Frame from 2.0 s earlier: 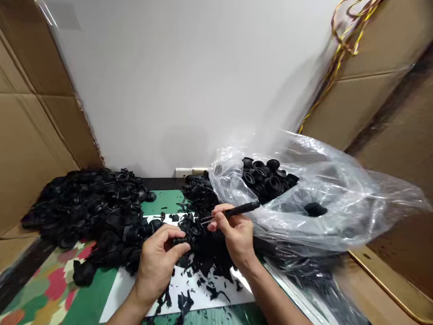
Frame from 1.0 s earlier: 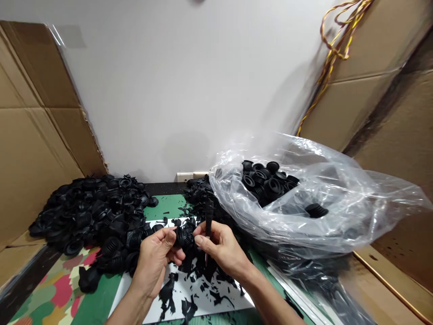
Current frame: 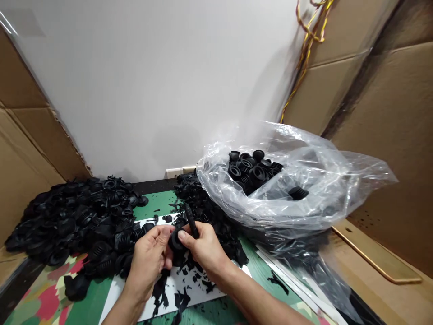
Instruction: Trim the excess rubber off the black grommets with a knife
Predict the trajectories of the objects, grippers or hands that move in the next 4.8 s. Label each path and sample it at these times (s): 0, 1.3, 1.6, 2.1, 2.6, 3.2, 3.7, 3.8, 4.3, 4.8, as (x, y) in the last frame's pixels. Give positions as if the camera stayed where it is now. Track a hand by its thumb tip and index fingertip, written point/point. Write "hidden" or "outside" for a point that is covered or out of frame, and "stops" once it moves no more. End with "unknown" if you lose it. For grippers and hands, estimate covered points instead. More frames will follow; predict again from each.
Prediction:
left hand: (172, 224)/(175, 230) (177, 234)/(171, 239) (177, 235)/(171, 238) (174, 232)/(169, 242) (171, 235)/(168, 238) (175, 238)/(177, 243) (180, 241)/(178, 238) (179, 241)/(177, 238) (179, 243)/(177, 243) (179, 242)/(175, 242)
right hand: (176, 234)/(180, 238) (176, 229)/(182, 230) (180, 231)/(187, 227) (181, 227)/(189, 231) (178, 229)/(189, 235) (177, 232)/(181, 234) (178, 229)/(185, 233) (179, 229)/(184, 232) stops

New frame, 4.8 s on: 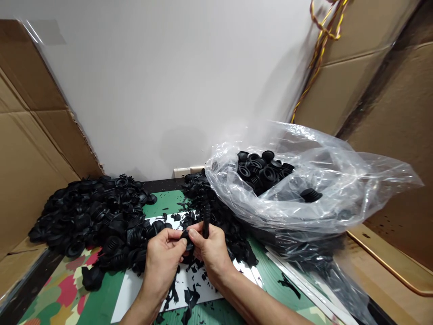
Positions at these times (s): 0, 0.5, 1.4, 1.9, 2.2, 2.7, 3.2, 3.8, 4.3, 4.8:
black-handled trimming knife: (206, 227) (207, 224) (213, 222) (208, 225) (210, 223) (212, 219) (192, 255) (173, 266) (274, 168) (221, 206)
black ribbed rubber grommet: (187, 240) (189, 239) (192, 235) (191, 239) (190, 235) (194, 231) (177, 237) (167, 249) (261, 181) hidden
left hand: (189, 239)/(184, 238) (189, 236)/(184, 235) (184, 234)/(189, 234) (185, 236)/(187, 248) (173, 229)/(176, 239) (175, 230)/(167, 247) (176, 225)/(188, 226) (143, 210)/(176, 207) (197, 242)/(197, 249) (179, 222)/(175, 228)
right hand: (186, 228)/(191, 232) (188, 226)/(192, 230) (192, 222)/(199, 228) (191, 229)/(192, 232) (193, 225)/(195, 229) (194, 222)/(198, 227) (185, 243)/(178, 243) (178, 245)/(164, 241) (259, 165)/(258, 163) (213, 201)/(204, 211)

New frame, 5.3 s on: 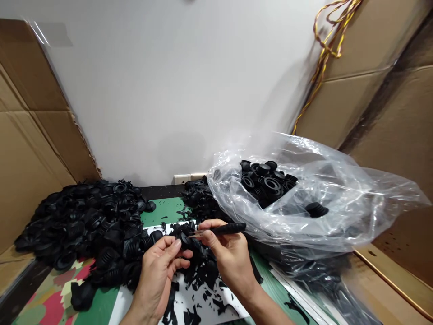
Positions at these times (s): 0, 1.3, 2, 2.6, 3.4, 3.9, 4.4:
black-handled trimming knife: (219, 229) (203, 248) (198, 234) (226, 217) (193, 245) (202, 233) (211, 225)
black ribbed rubber grommet: (183, 241) (185, 267) (190, 255) (181, 243) (178, 241) (184, 250) (157, 271)
left hand: (185, 239)/(180, 246) (188, 250)/(185, 250) (198, 266)/(203, 263) (190, 249)/(180, 229) (174, 228)/(174, 241) (189, 238)/(180, 260) (164, 258)/(158, 282)
right hand: (203, 229)/(201, 227) (188, 259)/(184, 259) (197, 237)/(196, 244) (216, 216)/(218, 225) (184, 244)/(180, 233) (185, 245)/(192, 249) (204, 223)/(211, 232)

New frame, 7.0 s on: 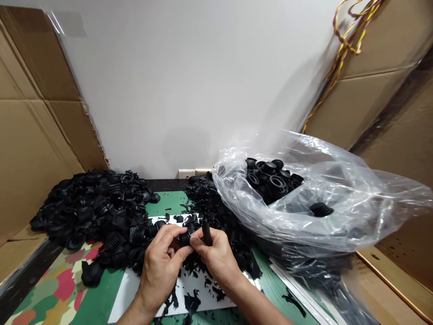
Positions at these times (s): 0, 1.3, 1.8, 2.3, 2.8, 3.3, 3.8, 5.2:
black-handled trimming knife: (206, 234) (217, 228) (218, 231) (222, 226) (217, 236) (230, 219) (204, 239) (231, 220)
black ribbed rubber grommet: (185, 238) (180, 245) (181, 246) (184, 250) (185, 252) (187, 252) (185, 237) (174, 243)
left hand: (191, 248)/(185, 232) (185, 246)/(184, 242) (189, 251)/(186, 246) (191, 254)/(188, 248) (192, 257)/(189, 250) (192, 255)/(187, 248) (180, 234)/(180, 232) (180, 240)/(183, 236)
right hand: (190, 239)/(194, 245) (200, 235)/(200, 231) (200, 235)/(202, 235) (206, 228)/(207, 228) (199, 239)/(199, 243) (217, 217)/(216, 226) (193, 244)/(196, 253) (220, 216)/(207, 228)

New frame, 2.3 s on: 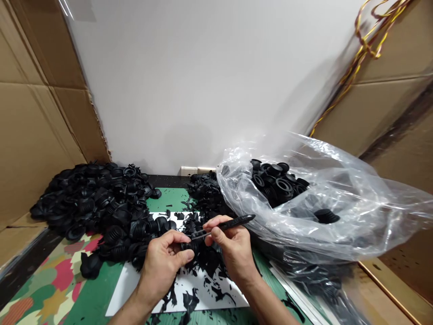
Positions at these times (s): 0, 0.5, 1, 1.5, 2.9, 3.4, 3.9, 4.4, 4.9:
black-handled trimming knife: (226, 226) (221, 235) (235, 219) (206, 237) (236, 220) (226, 228) (222, 230) (241, 215) (231, 221)
black ribbed rubber grommet: (185, 246) (186, 248) (189, 249) (187, 234) (176, 239) (179, 241) stops
left hand: (193, 252)/(190, 245) (193, 254)/(191, 247) (193, 252)/(188, 246) (182, 231)/(182, 228) (181, 237)/(185, 233) (182, 237)/(187, 237) (184, 239)/(189, 240) (187, 241)/(189, 237) (186, 241)/(186, 234)
right hand: (210, 227)/(210, 227) (202, 237)/(202, 241) (221, 216)/(219, 225) (195, 241)/(198, 250) (225, 215)/(210, 227) (202, 234)/(205, 230) (199, 235)/(201, 239) (221, 211)/(221, 217) (217, 219)/(214, 229)

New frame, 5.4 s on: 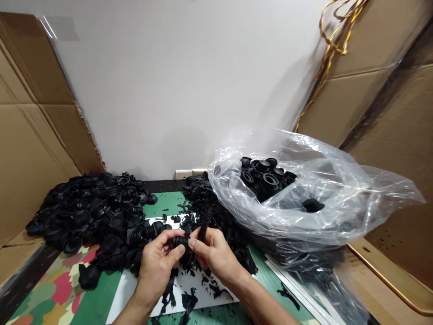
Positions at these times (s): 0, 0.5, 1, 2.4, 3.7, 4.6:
black-handled trimming knife: (202, 231) (202, 233) (192, 247) (246, 220) (210, 233) (204, 234)
black ribbed rubber grommet: (180, 243) (180, 242) (178, 243) (235, 168) (187, 240) (179, 240)
left hand: (186, 246)/(183, 234) (185, 247)/(184, 235) (182, 247)/(184, 235) (246, 174)/(243, 162) (187, 250)/(180, 232) (176, 246)/(171, 231)
right hand: (185, 238)/(192, 246) (189, 238)/(190, 242) (193, 243)/(184, 246) (232, 212)/(221, 213) (197, 238)/(199, 249) (187, 239)/(190, 254)

